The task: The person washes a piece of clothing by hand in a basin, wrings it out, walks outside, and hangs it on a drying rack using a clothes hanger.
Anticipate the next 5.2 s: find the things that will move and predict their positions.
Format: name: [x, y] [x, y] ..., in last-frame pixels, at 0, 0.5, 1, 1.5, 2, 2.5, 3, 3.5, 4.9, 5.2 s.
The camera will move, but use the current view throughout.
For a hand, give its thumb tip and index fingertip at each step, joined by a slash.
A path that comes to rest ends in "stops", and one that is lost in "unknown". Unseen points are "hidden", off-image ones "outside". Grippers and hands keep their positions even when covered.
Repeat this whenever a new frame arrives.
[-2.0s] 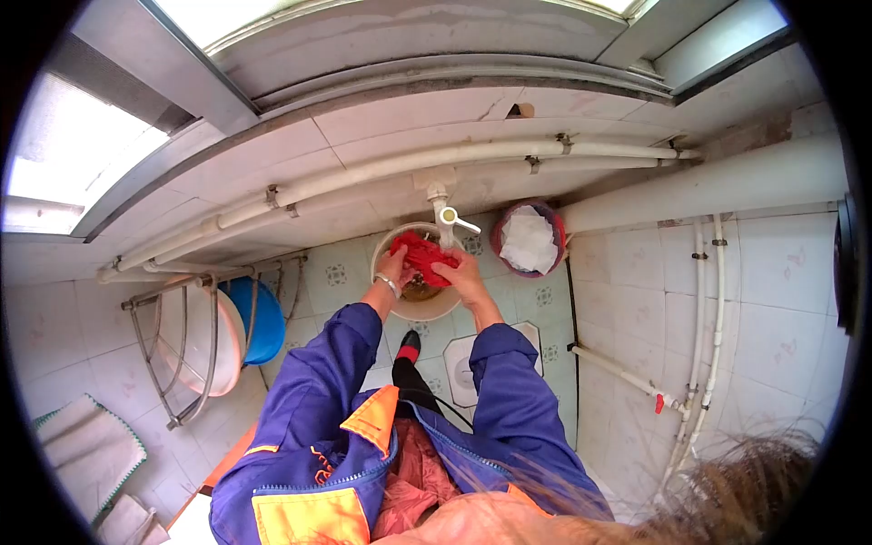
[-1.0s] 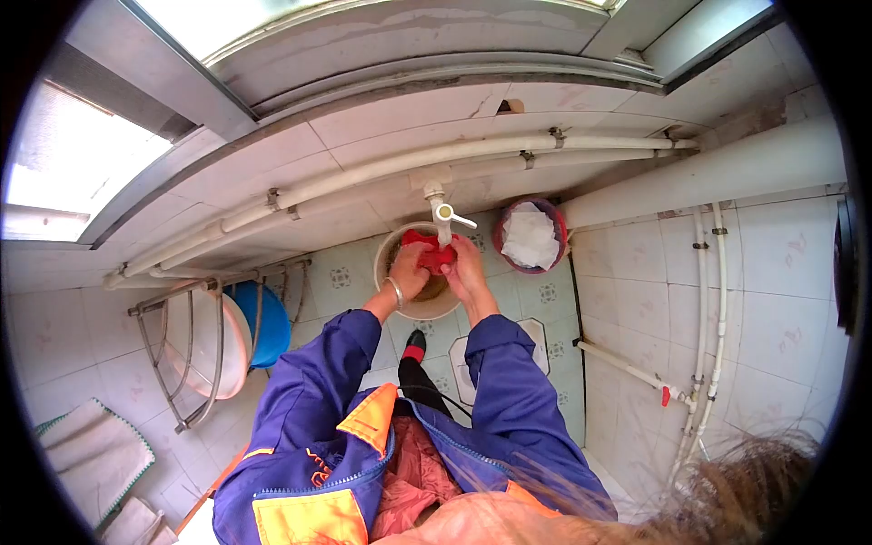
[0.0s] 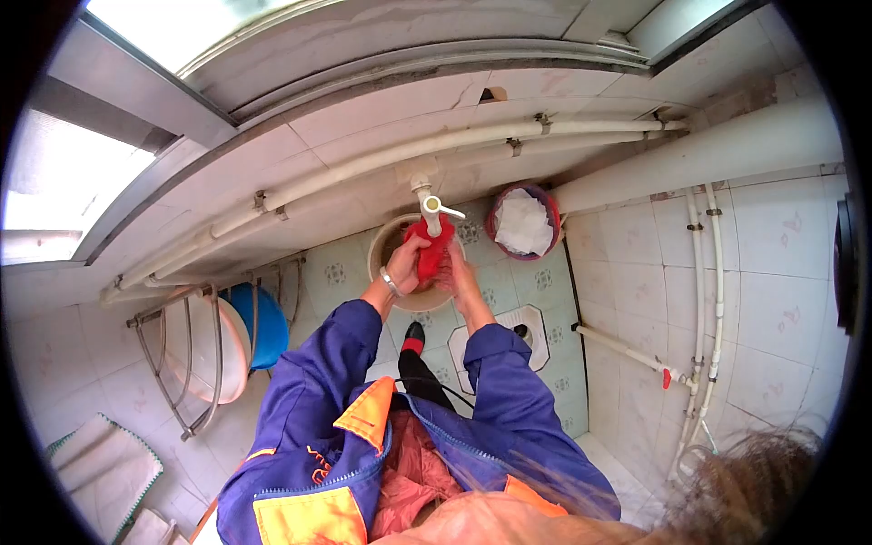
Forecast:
red underwear: [432, 251] [439, 245] [438, 243] [422, 252] [428, 248] [438, 264] [435, 266] [431, 267] [450, 258] [418, 249]
left hand: [429, 242]/[439, 233] [429, 230]/[437, 221] [422, 239]/[428, 231] [412, 229]/[421, 223] [412, 237]/[407, 233] [429, 244]/[437, 233] [426, 221]/[435, 231] [438, 236]/[447, 240] [411, 213]/[420, 225] [419, 215]/[422, 224]
right hand: [451, 244]/[439, 249] [459, 233]/[453, 225] [456, 243]/[462, 221] [430, 257]/[432, 230] [443, 237]/[436, 230] [449, 239]/[438, 234] [426, 239]/[427, 246] [438, 235]/[440, 240] [410, 239]/[412, 243] [438, 234]/[434, 235]

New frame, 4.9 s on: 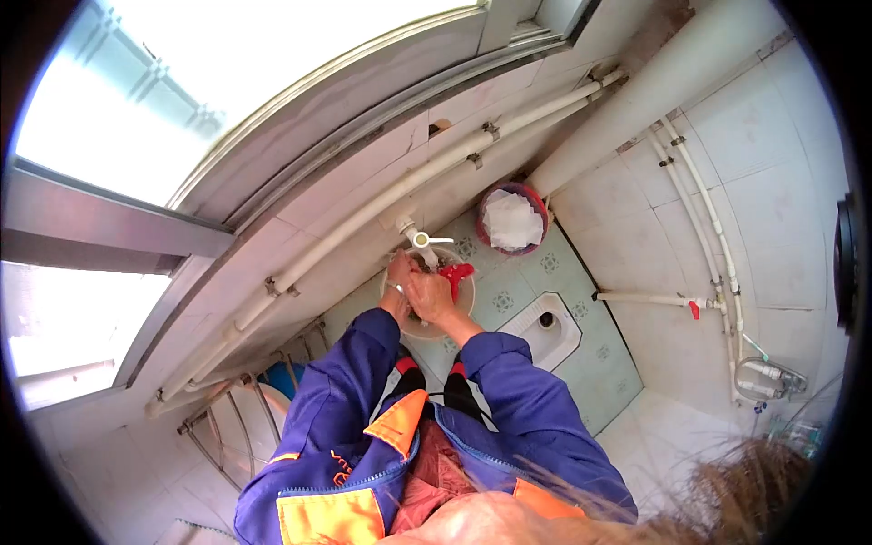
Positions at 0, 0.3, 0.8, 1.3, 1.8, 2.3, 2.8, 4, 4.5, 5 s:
red underwear: [454, 278] [423, 280] [441, 273] [439, 271] [417, 274] [426, 282] [452, 294] [465, 325] [455, 292] [466, 329]
white tap handle: [432, 240] [432, 240] [432, 240] [432, 240] [412, 234] [425, 245] stops
left hand: [406, 250]/[417, 259] [413, 250]/[418, 257] [424, 284]/[422, 251] [427, 269]/[424, 252] [420, 279]/[415, 255] [433, 285]/[422, 257] [422, 287]/[423, 285] [462, 320]/[478, 315] [461, 316]/[446, 297] [491, 340]/[479, 332]
right hand: [413, 275]/[416, 277] [436, 261]/[433, 263] [455, 260]/[449, 253] [459, 262]/[455, 257] [422, 242]/[422, 210] [446, 277]/[469, 237] [452, 294]/[456, 278] [457, 307]/[447, 295] [442, 288]/[441, 278] [469, 314]/[448, 307]

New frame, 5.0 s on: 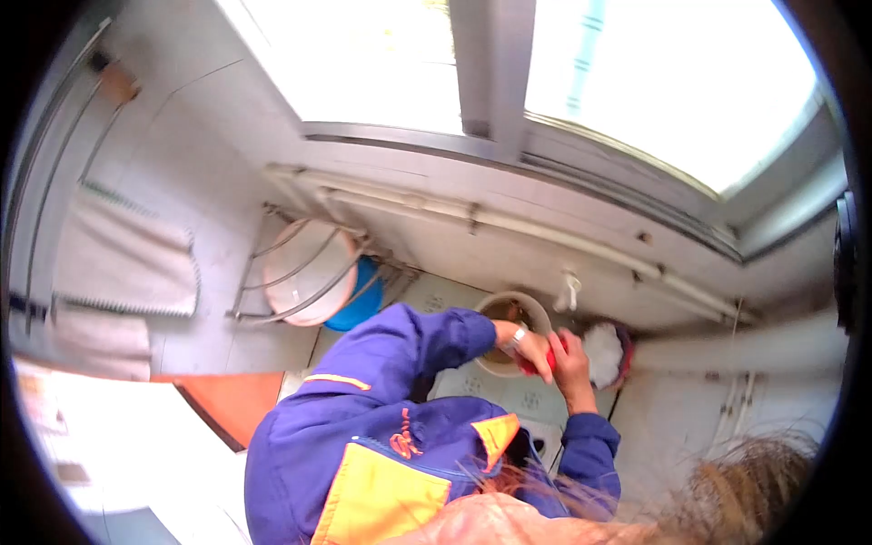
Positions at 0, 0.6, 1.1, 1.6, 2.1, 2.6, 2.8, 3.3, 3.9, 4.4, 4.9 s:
red underwear: [542, 358] [541, 349] [542, 359] [534, 367] [488, 366] [305, 402] [293, 390] [227, 411] [173, 421] [153, 398] [109, 369]
left hand: [547, 380]/[544, 370] [537, 357]/[539, 339] [536, 359]/[543, 349] [528, 364]/[535, 357] [479, 375]/[484, 347] [302, 417]/[310, 399] [257, 420]/[260, 404] outside [235, 500]/[241, 505] [209, 471]/[215, 474] [181, 445]/[186, 448]
right hand: [554, 352]/[551, 333] [544, 351]/[549, 340] [537, 364]/[543, 362] [525, 379]/[529, 378] [496, 378]/[496, 360] [306, 390]/[306, 377] [283, 381]/[282, 371] [220, 408]/[220, 406] [166, 420]/[169, 417] [146, 396]/[151, 394] [105, 363]/[108, 367]

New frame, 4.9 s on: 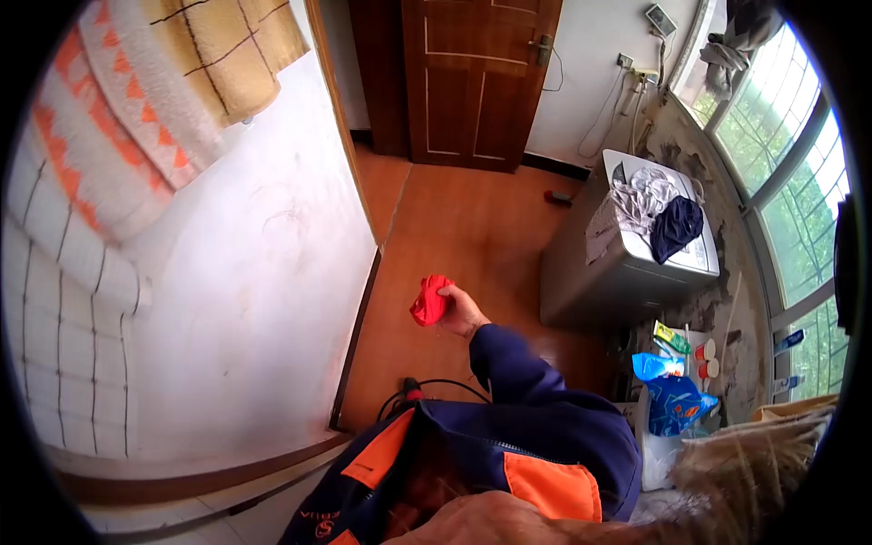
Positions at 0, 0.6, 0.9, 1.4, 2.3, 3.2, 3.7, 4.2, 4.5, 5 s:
red underwear: [432, 301] [437, 187] [442, 137] [425, 107] [348, 59] [264, 66] [234, 67] [209, 72] [197, 79] [173, 92]
left hand: [348, 448]/[343, 444] [414, 197]/[411, 183] [448, 144]/[431, 130] [409, 106]/[419, 107] [348, 61]/[340, 62] [270, 65]/[259, 68] [228, 65]/[230, 67] [205, 70]/[207, 70] [191, 80]/[193, 80] [164, 96]/[166, 96]
right hand: [441, 288]/[428, 282] [440, 179]/[438, 173] [450, 126]/[439, 128] [434, 80]/[420, 85] [348, 54]/[342, 61] [267, 60]/[260, 67] [240, 65]/[236, 69] [214, 72]/[210, 72] [200, 76]/[198, 78] [176, 89]/[176, 90]

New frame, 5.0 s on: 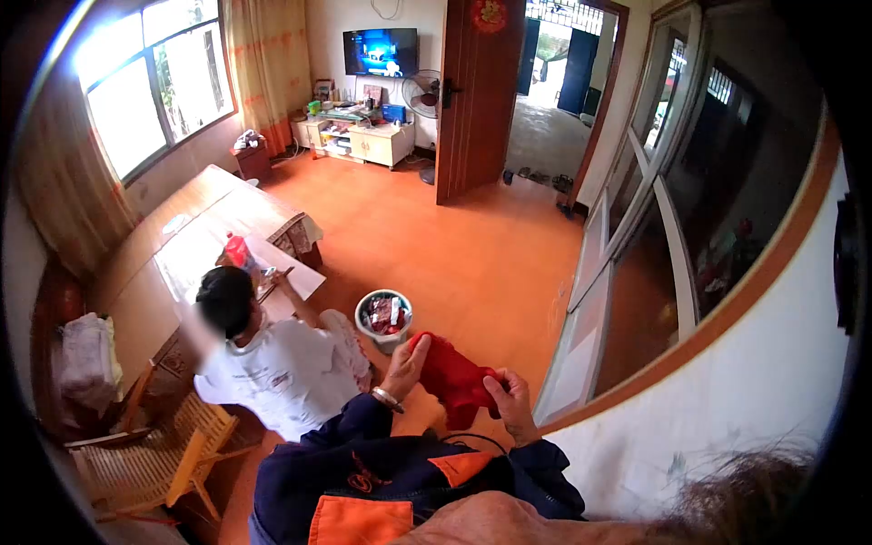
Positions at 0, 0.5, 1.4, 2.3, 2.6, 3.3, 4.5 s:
red underwear: [454, 379] [486, 253] [530, 143] [540, 111] [547, 113] [558, 95] [540, 80]
left hand: [426, 336]/[441, 341] [460, 231]/[463, 234] [518, 151]/[512, 142] [527, 110]/[528, 109] [539, 115]/[541, 114] [553, 95]/[552, 95] [544, 79]/[542, 78]
right hand: [486, 381]/[486, 379] [513, 255]/[510, 250] [545, 133]/[538, 135] [553, 111]/[552, 111] [553, 106]/[552, 106] [562, 91]/[562, 90] [544, 78]/[541, 77]

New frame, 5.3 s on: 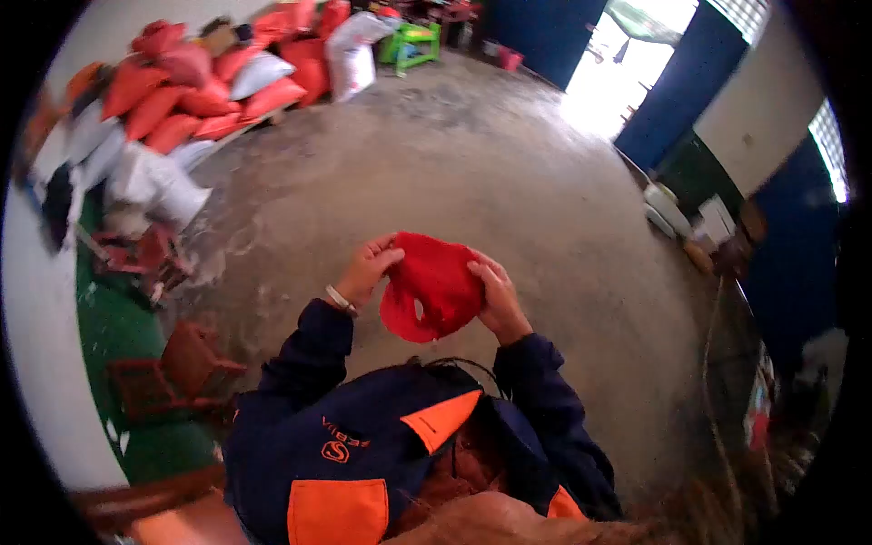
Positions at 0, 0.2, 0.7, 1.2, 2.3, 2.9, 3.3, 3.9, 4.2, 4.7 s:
red underwear: [431, 286] [502, 198] [603, 109] [619, 91] [621, 56] [614, 46] [614, 38] [616, 39] [617, 41] [613, 34]
left hand: [400, 248]/[410, 236] [474, 165]/[483, 158] [607, 82]/[612, 76] [608, 93]/[608, 93] [608, 40]/[608, 42] [601, 35]/[602, 37] [607, 28]/[608, 28] [607, 38]/[607, 38] [612, 42]/[611, 45] [608, 31]/[608, 32]
right hand: [476, 259]/[462, 248] [542, 179]/[530, 174] [612, 119]/[609, 117] [627, 77]/[622, 74] [634, 57]/[632, 56] [628, 46]/[625, 46] [625, 44]/[623, 44] [623, 35]/[622, 35] stops

